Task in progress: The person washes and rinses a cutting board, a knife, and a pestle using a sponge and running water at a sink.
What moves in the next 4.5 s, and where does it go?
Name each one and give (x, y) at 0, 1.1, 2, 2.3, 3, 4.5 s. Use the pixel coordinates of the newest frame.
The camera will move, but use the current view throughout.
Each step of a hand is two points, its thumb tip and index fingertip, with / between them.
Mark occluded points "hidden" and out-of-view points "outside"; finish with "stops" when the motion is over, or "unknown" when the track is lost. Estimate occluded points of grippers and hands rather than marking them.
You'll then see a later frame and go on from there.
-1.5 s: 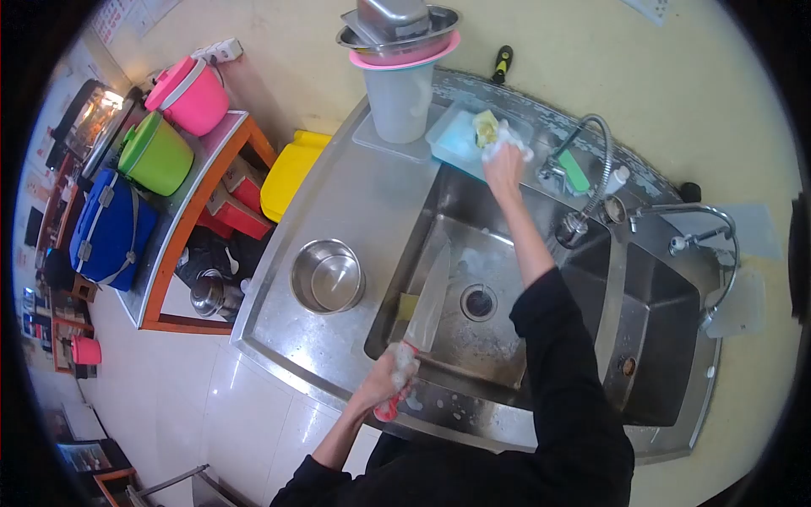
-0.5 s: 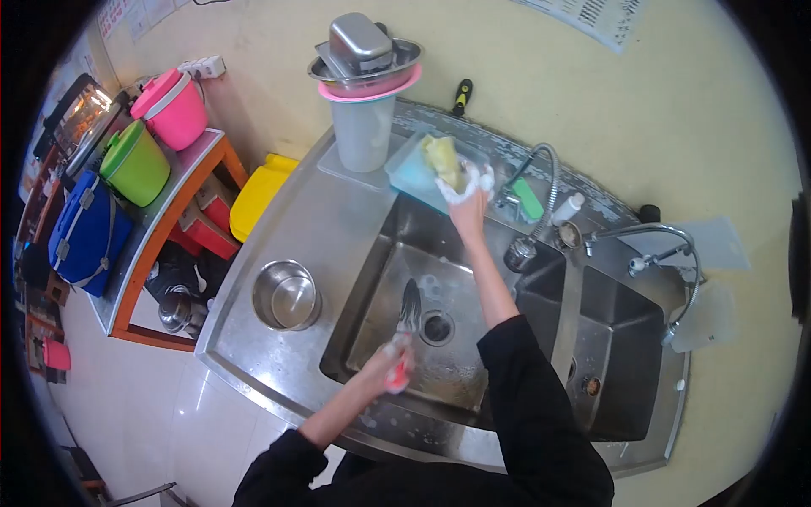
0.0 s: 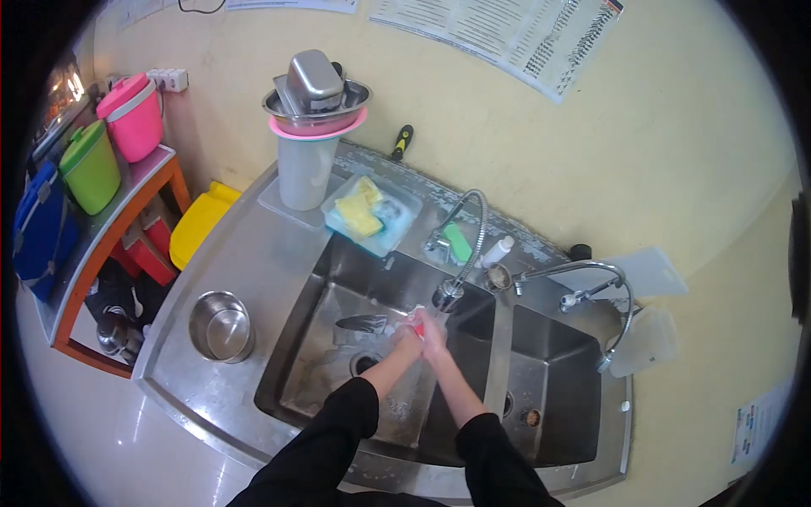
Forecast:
red-handled knife: (383, 326) (424, 327) (402, 350) (405, 355) (398, 354) (386, 349)
left hand: (402, 321)/(406, 319) (412, 307)/(423, 303) (408, 372)/(416, 375) (400, 378)/(398, 377) (388, 381)/(393, 382) (382, 347)/(377, 345)
right hand: (417, 311)/(412, 314) (417, 314)/(412, 307) (402, 352)/(401, 342) (422, 323)/(414, 322) (422, 310)/(429, 306) (411, 334)/(411, 330)

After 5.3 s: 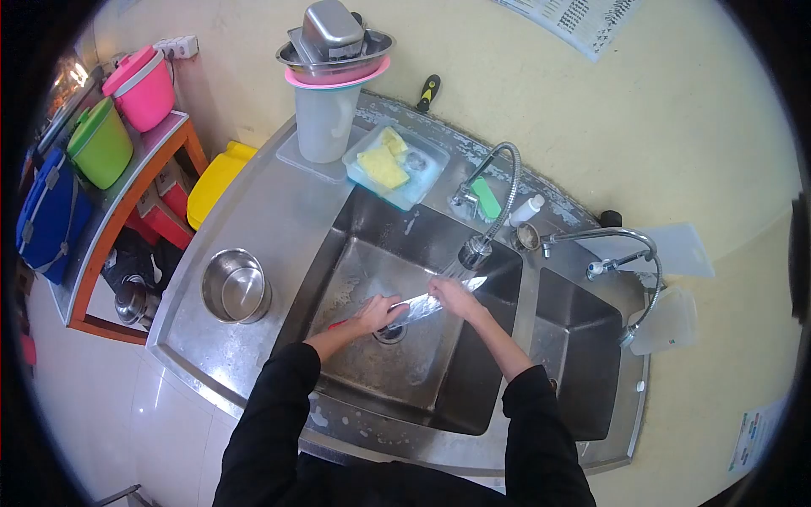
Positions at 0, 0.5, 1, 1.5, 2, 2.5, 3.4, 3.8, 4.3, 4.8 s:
red-handled knife: (411, 309) (418, 308) (477, 292) (460, 291) (408, 303) (403, 308) (421, 307) (427, 295) (487, 304) (456, 292)
left hand: (405, 307)/(397, 307) (410, 307)/(403, 307) (440, 311)/(437, 296) (437, 316)/(433, 303) (384, 325)/(377, 316) (368, 314)/(366, 307) (407, 343)/(403, 333) (404, 313)/(397, 298) (441, 321)/(437, 304) (427, 303)/(412, 313)
right hand: (431, 291)/(435, 291) (437, 291)/(437, 286) (473, 278)/(481, 286) (459, 266)/(467, 272) (427, 267)/(439, 275) (454, 296)/(451, 299) (458, 264)/(452, 265) (492, 277)/(480, 276) (567, 299)/(554, 296) (529, 274)/(514, 271)

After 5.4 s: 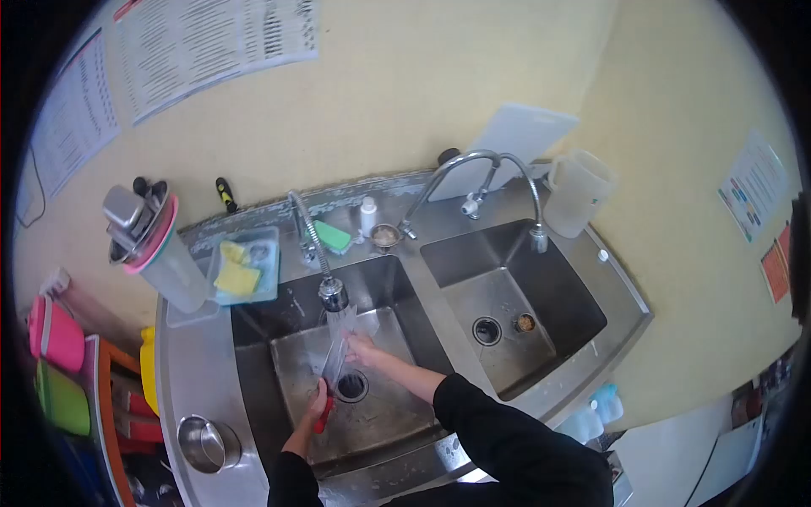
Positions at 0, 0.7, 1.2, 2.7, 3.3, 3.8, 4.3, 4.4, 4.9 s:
red-handled knife: (332, 369) (353, 351) (402, 327) (617, 171) hidden hidden hidden hidden hidden
left hand: (321, 379)/(332, 394) (360, 345)/(364, 346) (351, 339)/(363, 339) (399, 402)/(377, 400) (405, 468)/(385, 458) outside unknown
right hand: (341, 329)/(340, 334) (347, 370)/(354, 362) (422, 383)/(430, 375) (434, 297)/(429, 297) (388, 341)/(388, 344) outside outside outside unknown

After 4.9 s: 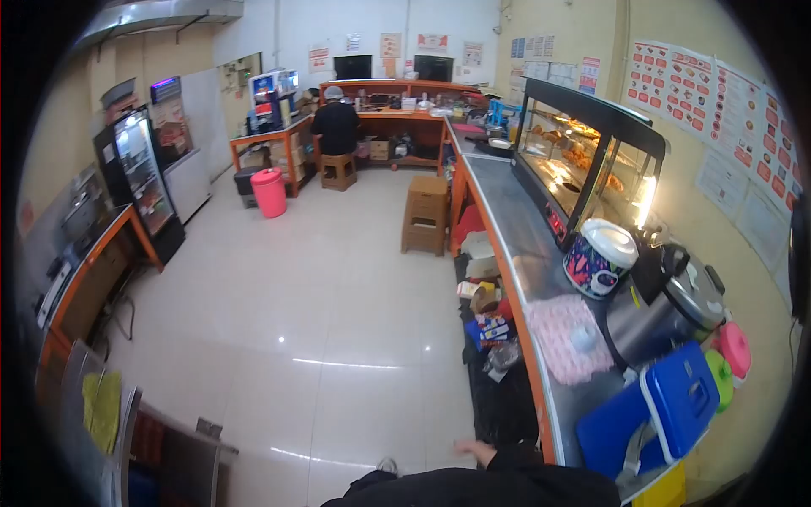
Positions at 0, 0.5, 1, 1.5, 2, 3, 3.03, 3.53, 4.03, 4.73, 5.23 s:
dark stone pestle: hidden hidden (482, 139) (482, 139) (482, 139) (473, 150) (472, 153) (507, 284) outside hidden hidden
white bowl: hidden (498, 141) (498, 141) (495, 133) (492, 126) (471, 122) (471, 122) hidden hidden hidden hidden
left hand: (309, 501)/(307, 497) (354, 297)/(354, 301) (386, 221)/(382, 224) (424, 180)/(421, 182) (474, 131)/(473, 128) (470, 142)/(475, 146) (470, 145)/(475, 149) (502, 268)/(506, 281) outside unknown
right hand: (455, 443)/(452, 441) (468, 351)/(471, 355) (456, 177)/(455, 179) (499, 139)/(498, 144) (499, 143)/(498, 146) (444, 207)/(447, 214) (440, 214)/(443, 220) (283, 358)/(281, 362) (286, 472)/(285, 468) unknown

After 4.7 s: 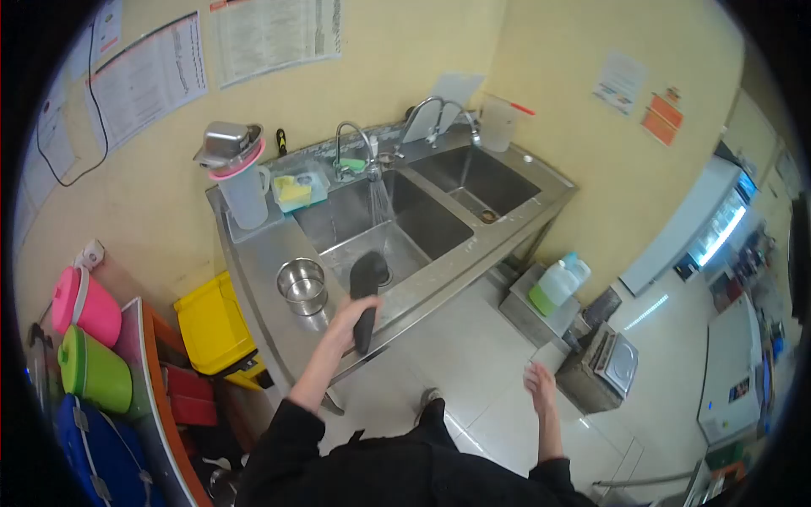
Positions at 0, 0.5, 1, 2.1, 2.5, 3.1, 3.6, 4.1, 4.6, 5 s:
large yellow sponge: (294, 193) (294, 193) (294, 193) (294, 193) (294, 193) (294, 193) (289, 197) (351, 213) (368, 206) (369, 225)
dark stone pestle: (366, 299) (382, 231) (380, 230) (387, 219) (385, 216) (373, 246) (371, 263) (366, 245) (391, 243) (398, 245)
left hand: (379, 301)/(375, 303) (394, 227)/(375, 227) (388, 217)/(387, 219) (388, 208)/(381, 211) (390, 199)/(377, 201) (358, 221)/(370, 224) (351, 244)/(372, 243) (342, 231)/(359, 226) (378, 223)/(386, 224) (402, 223)/(390, 225)
right hand: (536, 369)/(531, 364) (374, 210)/(382, 200) (369, 198)/(367, 204) (380, 193)/(377, 194) (358, 170)/(352, 166) (367, 179)/(366, 178) (294, 200)/(283, 198) (357, 221)/(345, 210) (371, 210)/(365, 208) (374, 225)/(367, 226)

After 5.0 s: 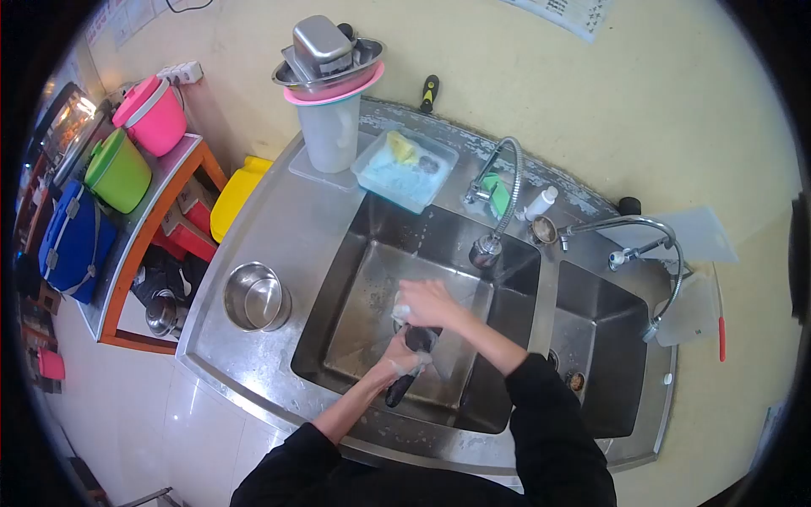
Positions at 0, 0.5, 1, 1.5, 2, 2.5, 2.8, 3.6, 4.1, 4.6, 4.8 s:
large yellow sponge: (404, 308) (445, 306) (438, 330) (415, 330) (450, 316) (435, 333) (443, 343) (408, 341) (445, 338) (412, 345) (415, 371)
dark stone pestle: (409, 361) (420, 354) (418, 364) (421, 371) (420, 369) (423, 383) (411, 351) (372, 312) (378, 317) (377, 330) (379, 332)
left hand: (431, 356)/(425, 335) (437, 368)/(435, 356) (434, 376)/(434, 366) (433, 383)/(415, 349) (425, 387)/(409, 355) (429, 404)/(416, 375) (424, 369)/(402, 342) (374, 306)/(386, 307) (378, 308)/(384, 294) (391, 326)/(386, 320) (398, 335)/(388, 321)
right hand: (407, 316)/(403, 306) (444, 310)/(431, 304) (430, 334)/(431, 325) (421, 338)/(418, 337) (453, 315)/(443, 309) (435, 328)/(417, 337) (446, 320)/(430, 313) (403, 336)/(405, 324) (433, 320)/(432, 327) (404, 326)/(391, 348) (407, 337)/(392, 357)

